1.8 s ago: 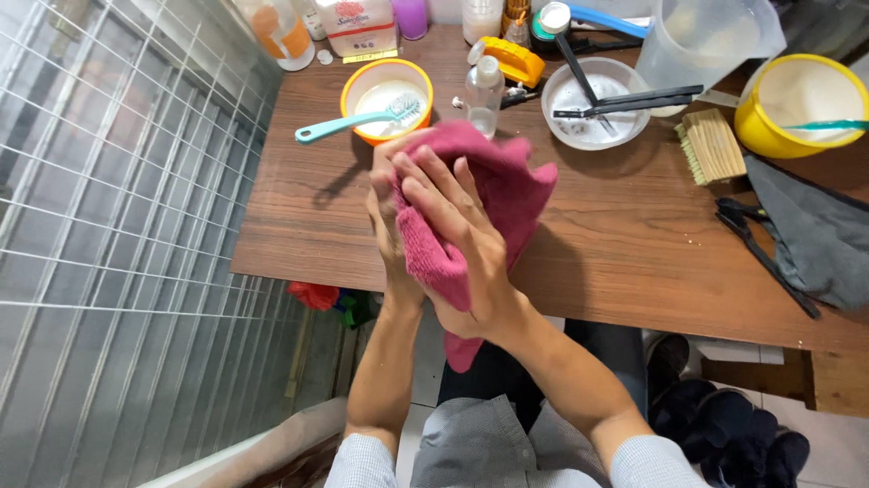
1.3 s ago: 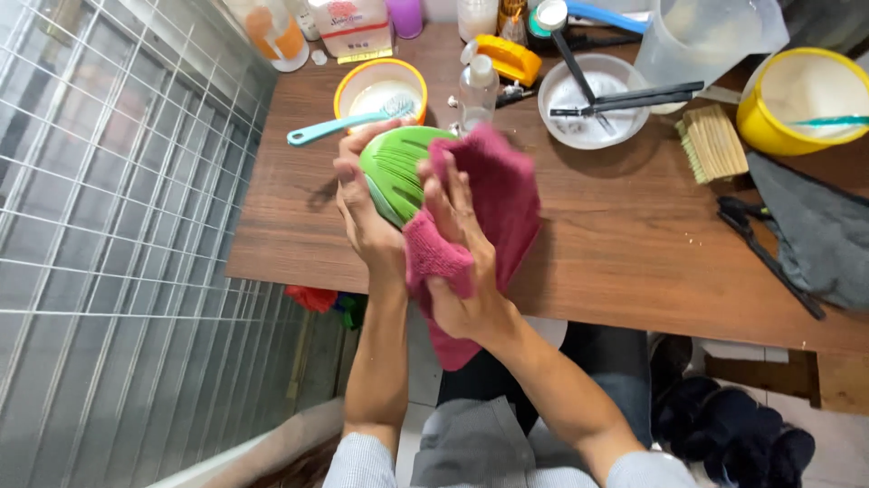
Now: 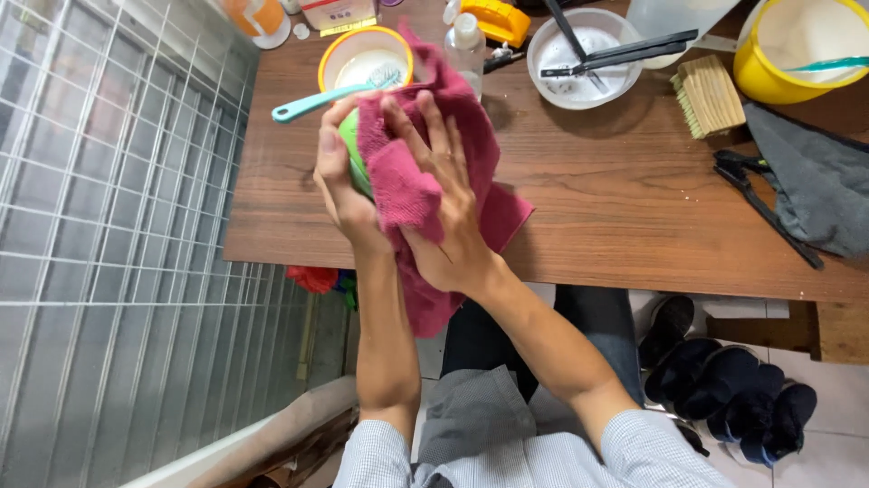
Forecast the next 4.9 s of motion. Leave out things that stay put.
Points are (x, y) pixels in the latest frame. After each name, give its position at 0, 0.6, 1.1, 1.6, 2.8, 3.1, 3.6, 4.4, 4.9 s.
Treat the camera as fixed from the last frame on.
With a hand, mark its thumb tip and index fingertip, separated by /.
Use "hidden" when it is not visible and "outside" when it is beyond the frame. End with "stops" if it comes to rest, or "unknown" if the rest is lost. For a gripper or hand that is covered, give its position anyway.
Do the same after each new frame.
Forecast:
white sneaker with green sole: (358, 152) (411, 201) (396, 182) (427, 188) (394, 174) hidden hidden (387, 200) (345, 201)
maroon cloth: (434, 183) (464, 178) (444, 180) (490, 186) (438, 173) (420, 172) (417, 171) (475, 190) (483, 208)
left hand: (328, 134)/(374, 100) (360, 174)/(407, 130) (371, 171)/(426, 123) (400, 159)/(457, 114) (353, 139)/(406, 98) (355, 157)/(418, 113) (365, 175)/(419, 211) (295, 181)/(365, 133) (236, 195)/(286, 149)
right hand: (391, 212)/(387, 129) (417, 167)/(423, 104) (460, 191)/(433, 178) (462, 216)/(455, 170) (436, 156)/(381, 123) (411, 222)/(370, 171) (416, 154)/(395, 105) (453, 176)/(432, 176) (467, 208)/(464, 198)

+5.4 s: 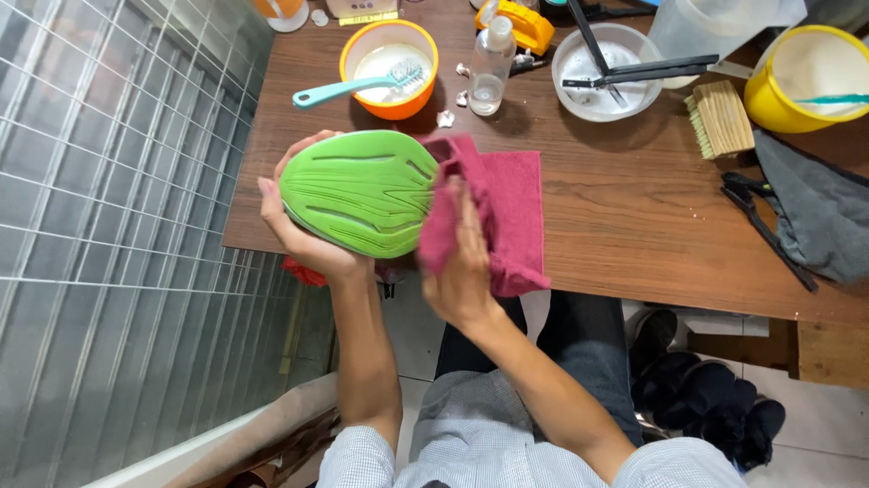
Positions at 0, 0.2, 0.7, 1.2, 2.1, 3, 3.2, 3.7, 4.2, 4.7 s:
white sneaker with green sole: (367, 194) (384, 191) (386, 181) (378, 179) (348, 251) (580, 187) (593, 213) (576, 218) (564, 240) (479, 220)
maroon cloth: (486, 217) (504, 220) (500, 222) (501, 225) (507, 209) (664, 139) (644, 136) (624, 127) (629, 212) (585, 214)
left hand: (262, 185)/(310, 138) (274, 176)/(324, 131) (275, 166)/(325, 118) (271, 161)/(321, 116) (219, 288)/(244, 251) (501, 223)/(511, 245) (594, 275)/(522, 173) (601, 247)/(586, 160) (606, 257)/(584, 173) (479, 226)/(413, 164)
right hand: (425, 246)/(453, 194) (469, 262)/(494, 239) (473, 273)/(476, 227) (470, 217)/(470, 178) (502, 175)/(496, 175) (708, 118)/(689, 137) (702, 124)/(653, 141) (673, 112)/(582, 139) (634, 188)/(622, 147) (618, 242)/(622, 223)

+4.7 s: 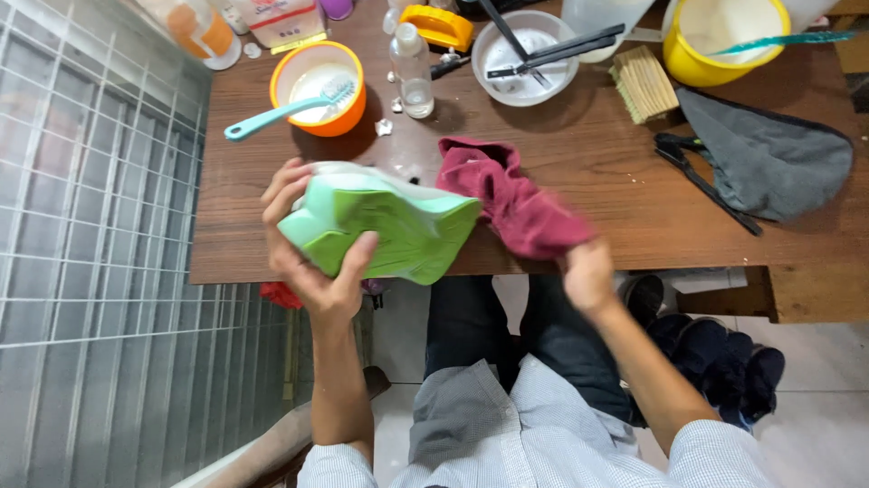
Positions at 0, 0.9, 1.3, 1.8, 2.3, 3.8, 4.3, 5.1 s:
white sneaker with green sole: (380, 224) (482, 204) (485, 190) (475, 195) (479, 205) (495, 217) (488, 214) (480, 203)
maroon cloth: (513, 201) (597, 128) stops
small black brush: (551, 58) (551, 58) (551, 58) (529, 67) (583, 50) (575, 31) (578, 39) (583, 51)
small black brush: (577, 42) (577, 42) (577, 42) (611, 33) (549, 56) (561, 55) (570, 51) (597, 38)
left hand: (380, 229)/(306, 181) (452, 260)/(428, 250) (454, 198)/(454, 218) (505, 221)/(527, 155) (529, 235)/(532, 162) (532, 241)/(537, 208) (514, 219)/(544, 175) (510, 229)/(539, 166)
right hand: (550, 222)/(551, 203) (562, 154)/(562, 125) (545, 149)/(542, 114) (539, 73)/(533, 53) (562, 65)/(567, 57) (574, 35)/(579, 27) (593, 47)/(595, 44) (589, 60)/(593, 48)

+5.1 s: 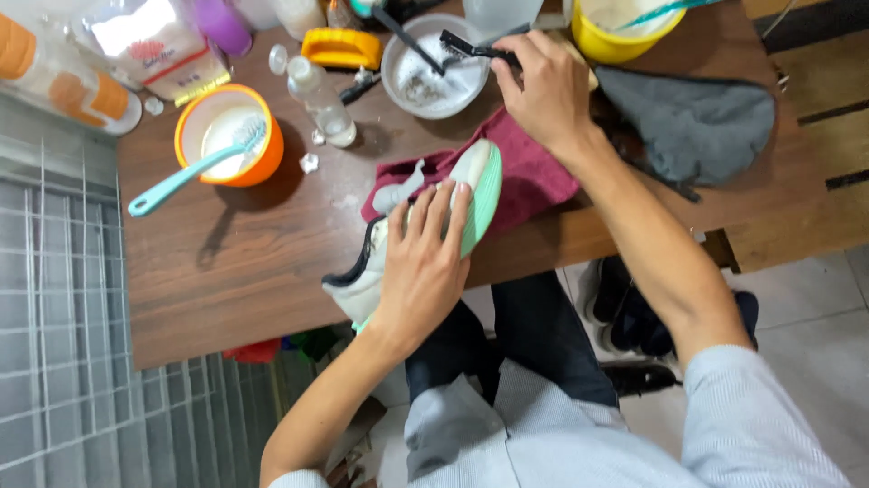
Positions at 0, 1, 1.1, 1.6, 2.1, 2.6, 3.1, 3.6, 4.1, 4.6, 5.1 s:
white sneaker with green sole: (414, 233) (416, 260) (418, 259) (416, 256) (412, 251) stops
small black brush: (486, 53) (546, 167) (546, 168) (539, 176) (528, 186) (522, 177) (521, 169) (526, 182) (523, 156) stops
left hand: (452, 251)/(464, 186) (499, 269)/(502, 188) (501, 271)/(502, 189) (499, 270)/(499, 185) (492, 259)/(502, 178) (488, 256)/(490, 170) (489, 253)/(485, 169) (487, 251)/(483, 180) stops
right hand: (495, 60)/(496, 47) (543, 139)/(565, 150) (546, 133)/(566, 151) (517, 155)/(541, 165) (518, 163)/(534, 170) (520, 140)/(535, 156) (524, 125)/(537, 148) (525, 139)/(537, 153) (524, 125)/(536, 144) (532, 123)/(545, 141) (528, 119)/(543, 137)

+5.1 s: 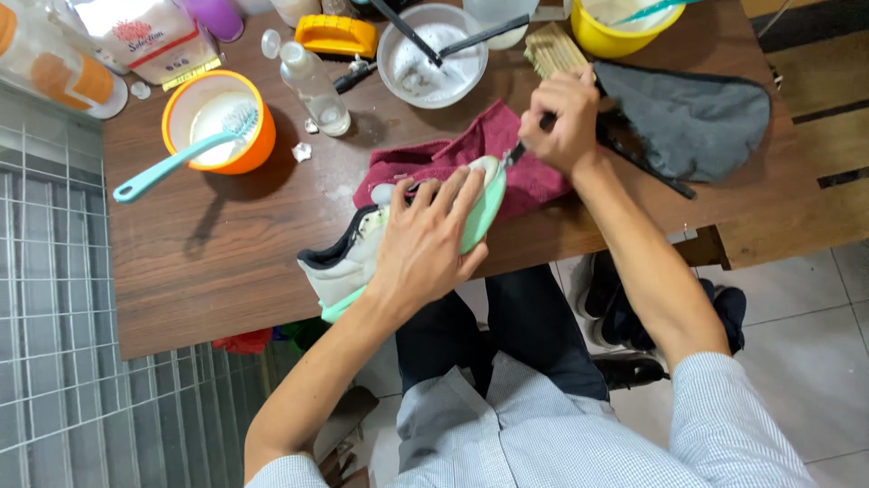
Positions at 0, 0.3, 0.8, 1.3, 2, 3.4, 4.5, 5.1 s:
white sneaker with green sole: (402, 241) (400, 238) (397, 227) (394, 223) (399, 229) (398, 226) (395, 222) (390, 222)
small black brush: (523, 146) (522, 150) (503, 137) (506, 139) (507, 139) (504, 136) (500, 162) (493, 147)
left hand: (484, 244)/(480, 169) (482, 237)/(464, 162) (480, 205)/(452, 161) (459, 225)/(438, 148) (464, 233)/(441, 156) (464, 232)/(434, 162) (459, 224)/(431, 161) (434, 219)/(434, 221)
right hand: (527, 109)/(541, 129) (529, 114)/(552, 130) (507, 106)/(525, 118) (520, 101)/(527, 120) (514, 104)/(534, 117) (506, 104)/(526, 114) (502, 127)/(525, 146) (496, 116)/(517, 135)

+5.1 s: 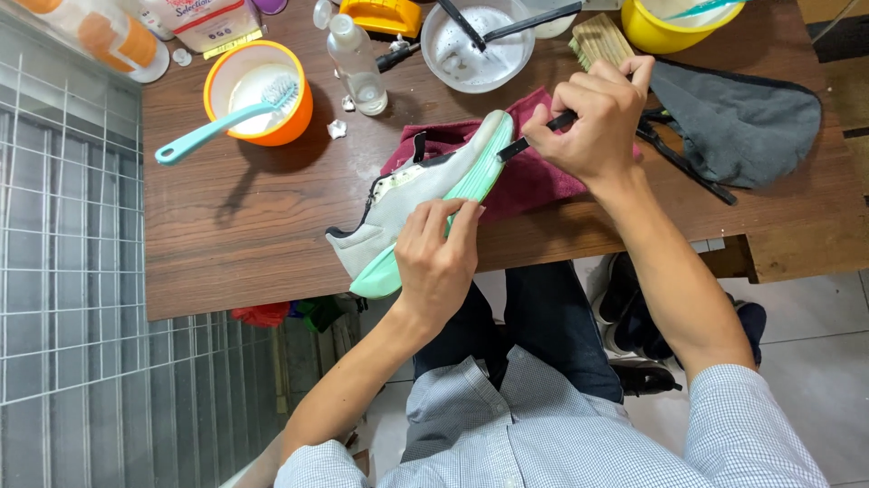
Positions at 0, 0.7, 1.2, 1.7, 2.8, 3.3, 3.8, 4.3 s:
small black brush: (536, 137) (530, 128) (542, 121) (549, 119) (544, 133) (545, 124) (547, 144) (512, 51)
left hand: (475, 203)/(474, 205) (239, 360)/(231, 348) (472, 206)/(458, 140) (478, 218)/(473, 153) (480, 217)/(484, 158) (476, 222)/(483, 159) (479, 223)/(475, 161) (467, 255)/(460, 187)
right hand: (543, 104)/(562, 126) (535, 98)/(553, 116) (550, 87)/(564, 119) (560, 89)/(573, 118) (553, 97)/(556, 129) (563, 91)/(569, 120) (560, 112)/(565, 136) (521, 39)/(531, 32)

